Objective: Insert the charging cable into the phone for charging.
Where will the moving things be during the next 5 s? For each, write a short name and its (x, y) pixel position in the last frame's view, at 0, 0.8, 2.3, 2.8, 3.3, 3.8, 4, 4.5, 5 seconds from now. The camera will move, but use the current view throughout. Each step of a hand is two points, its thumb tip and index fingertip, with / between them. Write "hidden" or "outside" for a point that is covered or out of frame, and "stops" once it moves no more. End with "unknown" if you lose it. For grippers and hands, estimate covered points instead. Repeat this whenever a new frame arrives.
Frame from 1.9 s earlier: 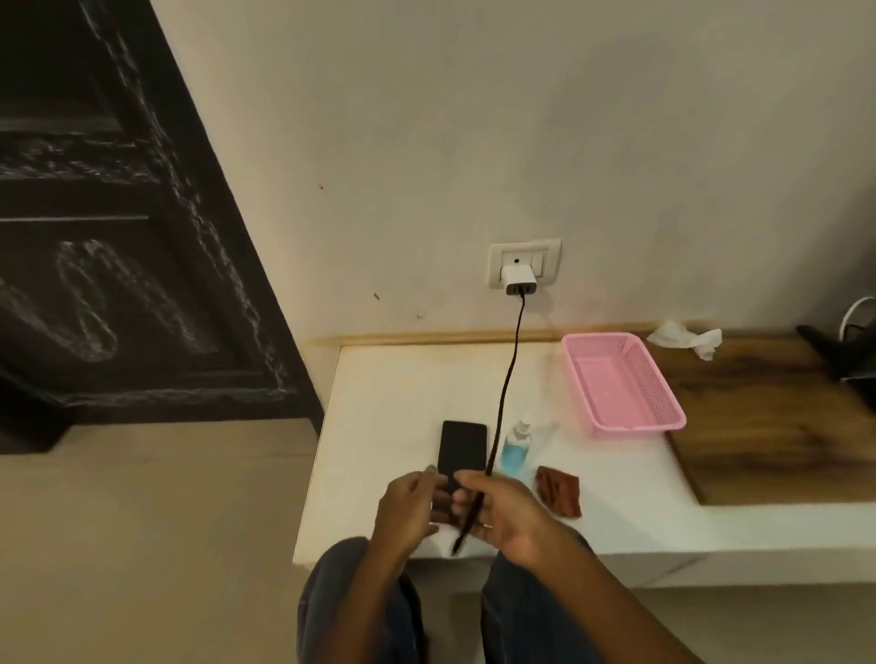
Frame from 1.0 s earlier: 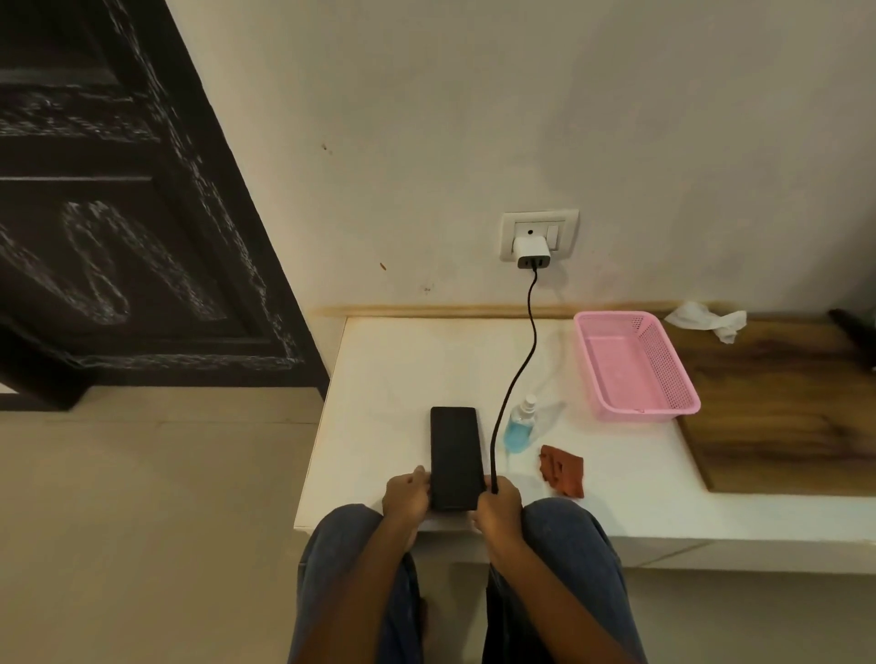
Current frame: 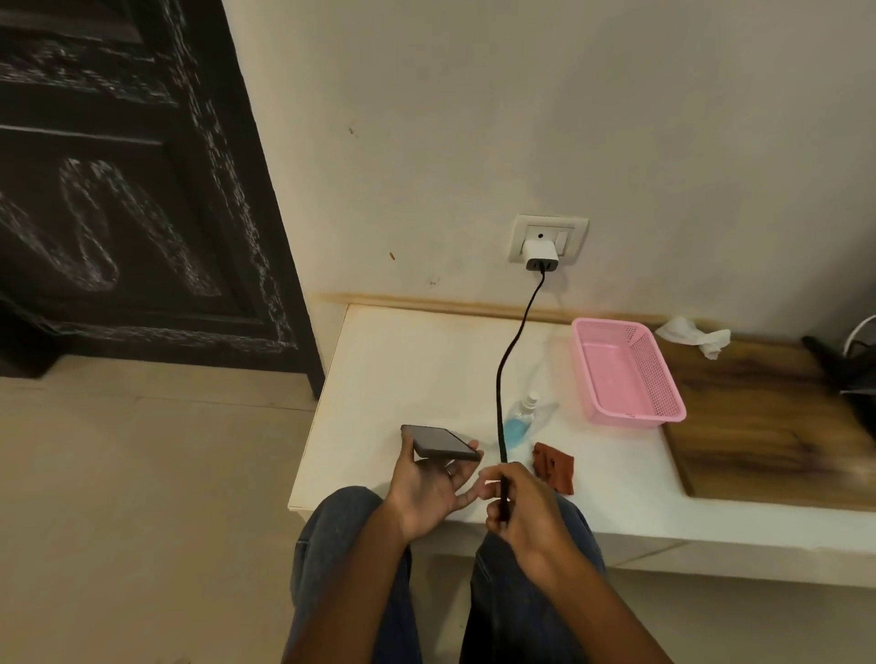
black smartphone: (441, 442) (433, 445) (431, 426) (430, 411) (430, 415) (434, 413) (435, 414) (443, 412) (449, 413)
black charging cable: (498, 383) (493, 372) (492, 373) (479, 362) (473, 359) stops
left hand: (413, 428)/(467, 439) (404, 413)/(477, 441) (424, 414)/(475, 437) (412, 408)/(470, 413) (417, 407)/(472, 421) (424, 405)/(477, 417) (425, 406)/(476, 421) (435, 401)/(488, 424) (438, 401)/(494, 423)
right hand: (490, 471)/(476, 477) (467, 450)/(465, 441) (460, 465)/(469, 470) (456, 448)/(462, 454) (455, 452)/(458, 453) (473, 457)/(472, 455) (521, 359)/(518, 357) (524, 256)/(554, 267) (526, 257)/(560, 262)

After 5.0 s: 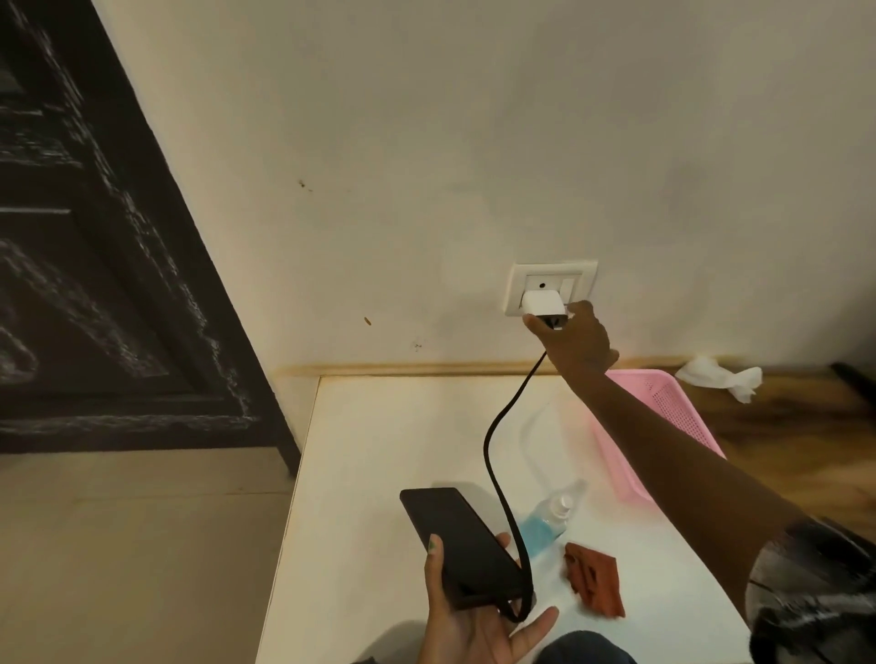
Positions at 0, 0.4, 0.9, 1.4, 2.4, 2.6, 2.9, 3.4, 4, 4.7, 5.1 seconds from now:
black smartphone: (461, 546) (468, 544) (468, 543) (465, 541) (451, 525) (450, 523) (444, 519) (444, 518) (433, 517) (390, 458) (418, 457)
black charging cable: (486, 456) (504, 458) (483, 451) (486, 452) (488, 461) (488, 461) (495, 467) (494, 466) (560, 449) (632, 441) (638, 440)
left hand: (445, 534)/(521, 547) (449, 533)/(522, 549) (447, 530)/(521, 547) (440, 531)/(519, 543) (422, 530)/(496, 524) (422, 530)/(495, 521) (427, 536)/(492, 519) (422, 534)/(488, 516) (413, 536)/(479, 507) (403, 457)/(438, 441) (433, 444)/(464, 441)
right hand: (530, 314)/(570, 315) (555, 329)/(560, 338) (572, 321)/(577, 334) (577, 368)/(565, 310) (576, 389)/(572, 379) (571, 407)/(559, 401) (527, 440)/(537, 413) (498, 456)/(507, 437) (570, 430)/(567, 416) (646, 422)/(641, 395) (652, 428)/(656, 403)

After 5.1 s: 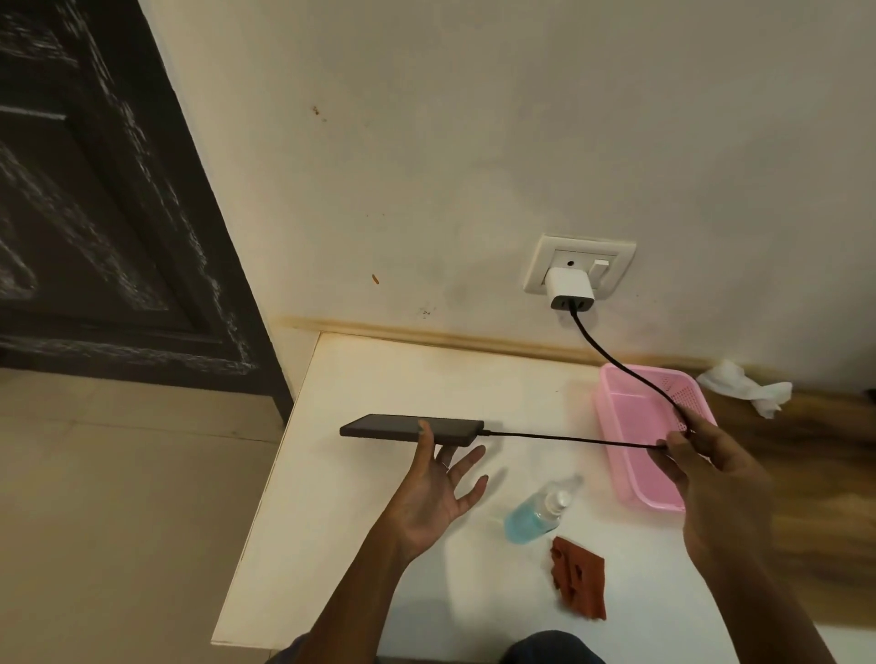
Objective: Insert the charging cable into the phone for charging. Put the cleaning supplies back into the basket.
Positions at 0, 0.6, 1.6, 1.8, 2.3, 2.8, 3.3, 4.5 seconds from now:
black smartphone: (412, 430) (428, 440) (465, 432) stops
black charging cable: (654, 446) (651, 432) (655, 396) (660, 408) (664, 417) (663, 412) stops
left hand: (429, 420)/(463, 420) (461, 441)/(460, 437) (467, 475)/(464, 465) (469, 473)/(462, 462) (468, 472)/(462, 460) (479, 483)/(474, 457) (474, 542)/(463, 498) (536, 582)/(495, 524)
right hand: (671, 435)/(679, 408) (658, 419)/(678, 402) (652, 385)/(664, 376) (643, 406)/(660, 388) (635, 448)/(654, 408) (631, 456)/(661, 404) (620, 514)/(645, 476) (619, 574)/(610, 558)

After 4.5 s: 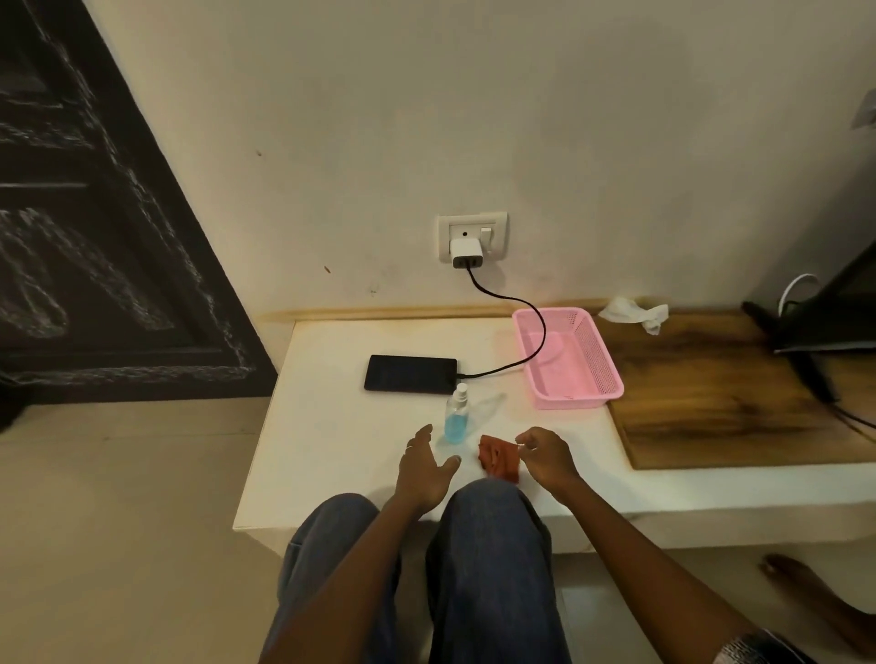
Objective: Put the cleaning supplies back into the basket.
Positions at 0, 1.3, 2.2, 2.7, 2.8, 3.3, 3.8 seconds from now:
small spray bottle of blue liquid: (457, 415) (457, 415) (457, 415) (460, 416) (461, 416) (530, 364) (571, 329)
rust-red cleaning cloth: (500, 459) (572, 371) (559, 372) stops
left hand: (456, 454)/(429, 425) (463, 443)/(435, 427) (466, 441)/(436, 426) (464, 445)/(438, 426) (464, 443)/(438, 424) stops
right hand: (523, 446)/(519, 440) (567, 359)/(572, 355) (533, 395)/(523, 390) (446, 430)/(462, 405) (446, 430)/(463, 405) (508, 381)/(526, 360) (552, 338)/(582, 323)

